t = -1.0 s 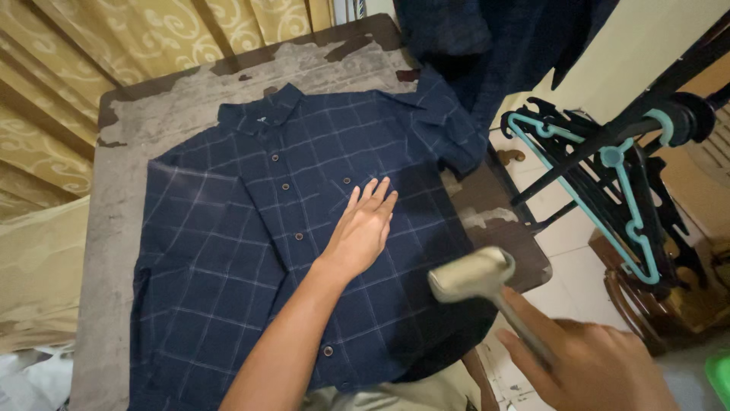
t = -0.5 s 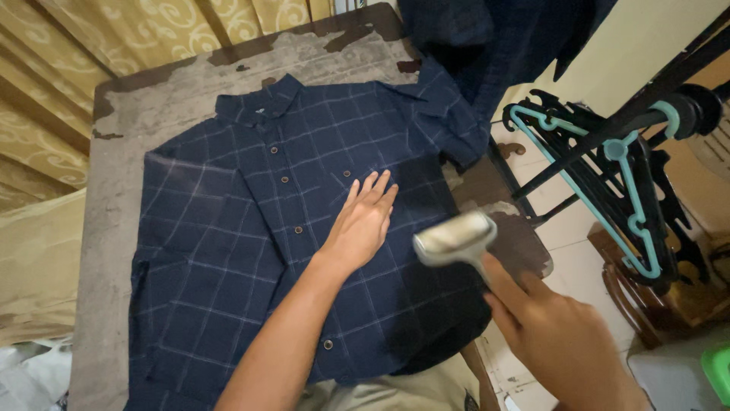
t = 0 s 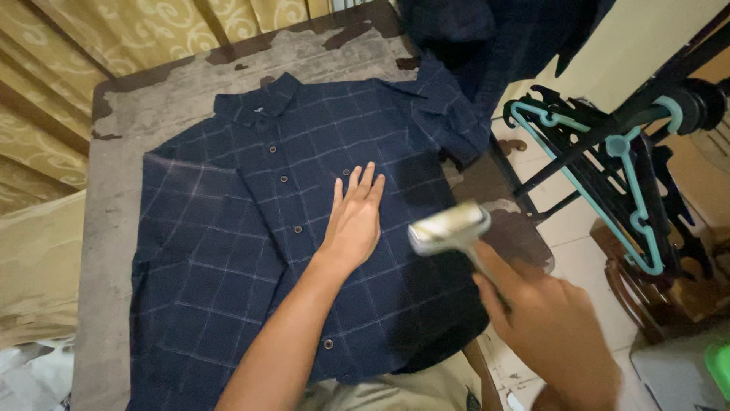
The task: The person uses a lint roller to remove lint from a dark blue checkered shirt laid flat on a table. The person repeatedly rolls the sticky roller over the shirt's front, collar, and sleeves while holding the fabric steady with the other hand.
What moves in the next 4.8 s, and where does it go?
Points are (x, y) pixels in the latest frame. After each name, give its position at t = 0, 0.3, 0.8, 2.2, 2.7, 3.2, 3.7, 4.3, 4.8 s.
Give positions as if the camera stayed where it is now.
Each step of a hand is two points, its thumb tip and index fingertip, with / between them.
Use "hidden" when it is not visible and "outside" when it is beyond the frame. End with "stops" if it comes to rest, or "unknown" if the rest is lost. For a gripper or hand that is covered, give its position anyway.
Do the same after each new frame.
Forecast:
gray-handled lint roller: (463, 245) (433, 189) (457, 242) (452, 247) (461, 271) (442, 255) (453, 271) (414, 234) (468, 299)
left hand: (372, 203)/(378, 173) (371, 207)/(374, 175) (373, 204)/(372, 174) (363, 206)/(359, 170) (361, 203)/(358, 170) (359, 203)/(355, 170) (350, 208)/(353, 169) (358, 203)/(353, 171) (354, 288)/(339, 248)
right hand: (481, 285)/(479, 242) (438, 214)/(439, 181) (468, 284)/(461, 239) (464, 293)/(455, 244) (489, 323)/(471, 268) (464, 305)/(451, 253) (485, 321)/(467, 269) (435, 274)/(419, 233) (525, 347)/(491, 296)

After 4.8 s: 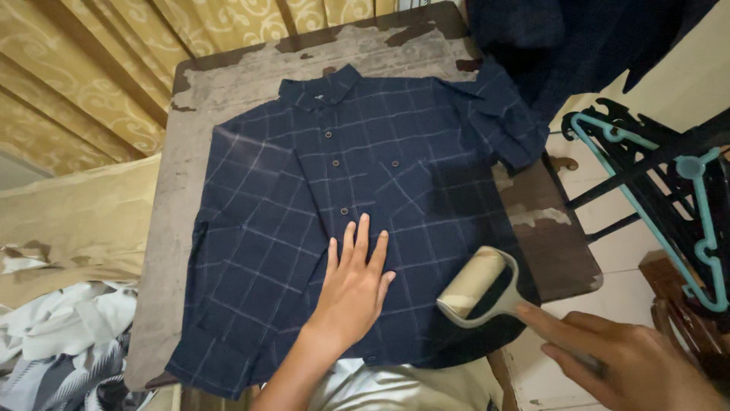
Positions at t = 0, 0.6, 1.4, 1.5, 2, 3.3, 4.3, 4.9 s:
gray-handled lint roller: (503, 303) (439, 255) (453, 267) (434, 250) (441, 273) (411, 263) (404, 247) (396, 205)
left hand: (393, 273)/(382, 233) (374, 274)/(371, 237) (369, 276)/(363, 239) stops
right hand: (558, 359)/(528, 303) (471, 296)/(456, 244) (478, 315)/(473, 256) (455, 296)/(453, 243) (479, 341)/(475, 280) (415, 318)/(425, 279) (390, 321)/(407, 262) (390, 240)/(396, 207)

